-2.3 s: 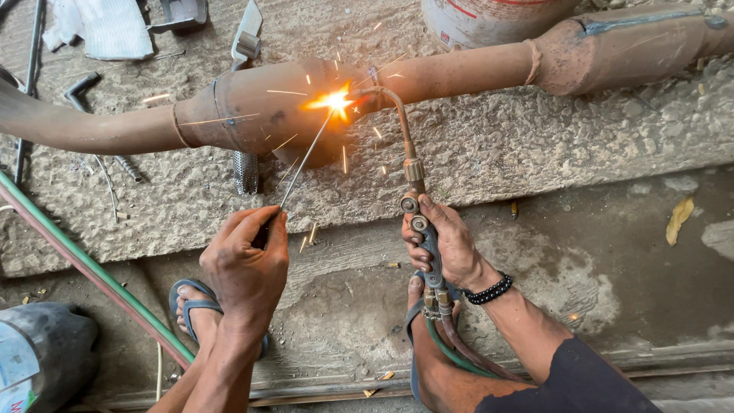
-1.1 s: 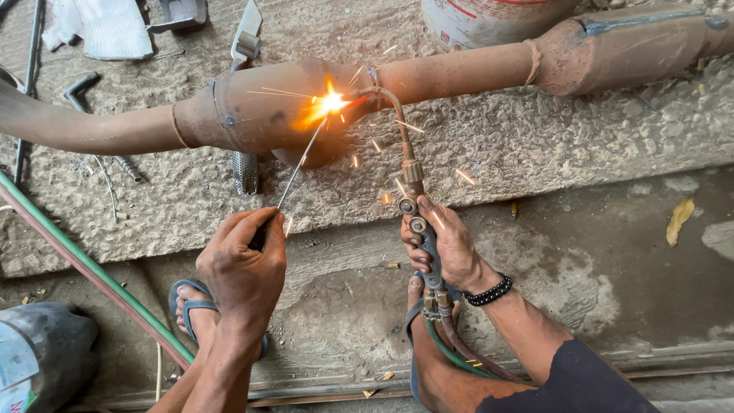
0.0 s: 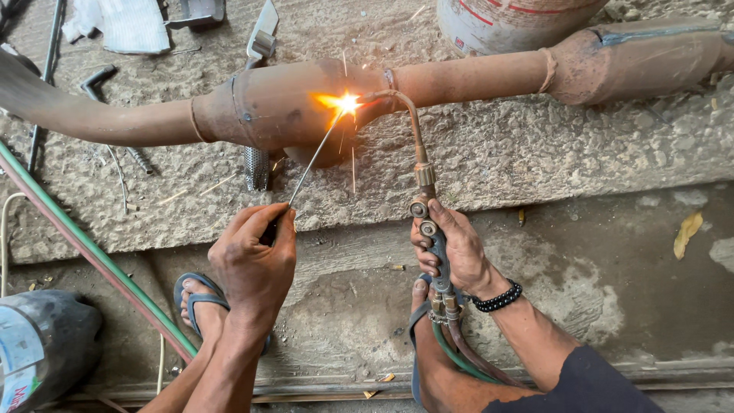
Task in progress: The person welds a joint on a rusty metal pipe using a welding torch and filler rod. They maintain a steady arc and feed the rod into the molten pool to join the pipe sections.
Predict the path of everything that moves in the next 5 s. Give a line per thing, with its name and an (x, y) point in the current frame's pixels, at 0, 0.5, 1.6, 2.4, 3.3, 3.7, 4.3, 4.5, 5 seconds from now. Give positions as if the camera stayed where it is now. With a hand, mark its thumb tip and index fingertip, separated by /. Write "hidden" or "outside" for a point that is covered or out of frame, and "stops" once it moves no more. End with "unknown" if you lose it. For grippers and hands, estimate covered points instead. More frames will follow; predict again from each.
thin metal filler rod: (313, 161) (307, 160) (308, 160) (303, 159) stops
left hand: (288, 208)/(288, 205) (284, 208)/(283, 205) (282, 209)/(283, 206) (279, 208)/(279, 204) stops
right hand: (431, 196)/(422, 231) (427, 197)/(419, 232) (424, 197)/(417, 230) (421, 198)/(416, 230) stops

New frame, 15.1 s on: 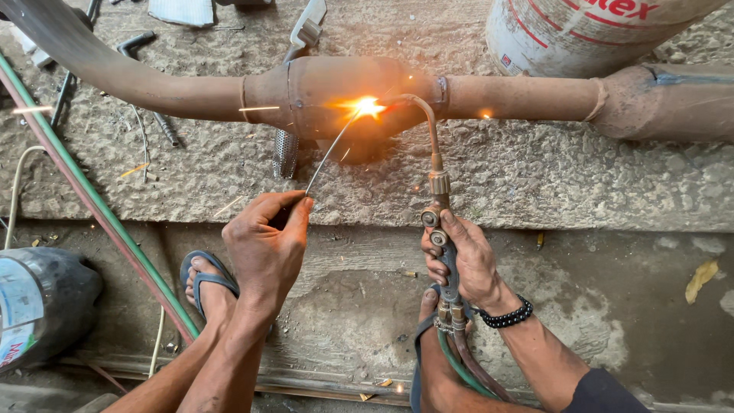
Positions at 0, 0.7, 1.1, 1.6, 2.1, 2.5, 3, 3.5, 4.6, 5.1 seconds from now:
thin metal filler rod: (328, 151) (325, 153) (329, 152) (325, 151) (324, 151) (323, 151) (322, 150) (322, 152) (312, 151) (313, 158)
left hand: (305, 199)/(305, 192) (303, 199)/(303, 191) (305, 198)/(305, 191) (302, 200)/(303, 192) (302, 198)/(302, 192) (301, 199)/(301, 193) (300, 198)/(301, 190) (300, 198)/(300, 191) (294, 209)/(291, 203) (289, 210)/(289, 201)

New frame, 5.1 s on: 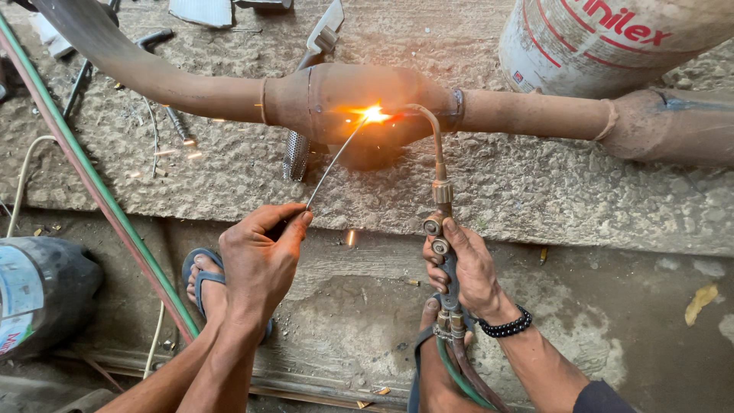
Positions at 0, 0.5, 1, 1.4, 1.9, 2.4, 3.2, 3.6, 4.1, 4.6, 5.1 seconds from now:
thin metal filler rod: (331, 163) (331, 163) (327, 163) (325, 161) (325, 161) (322, 161) (325, 162) (320, 161) stops

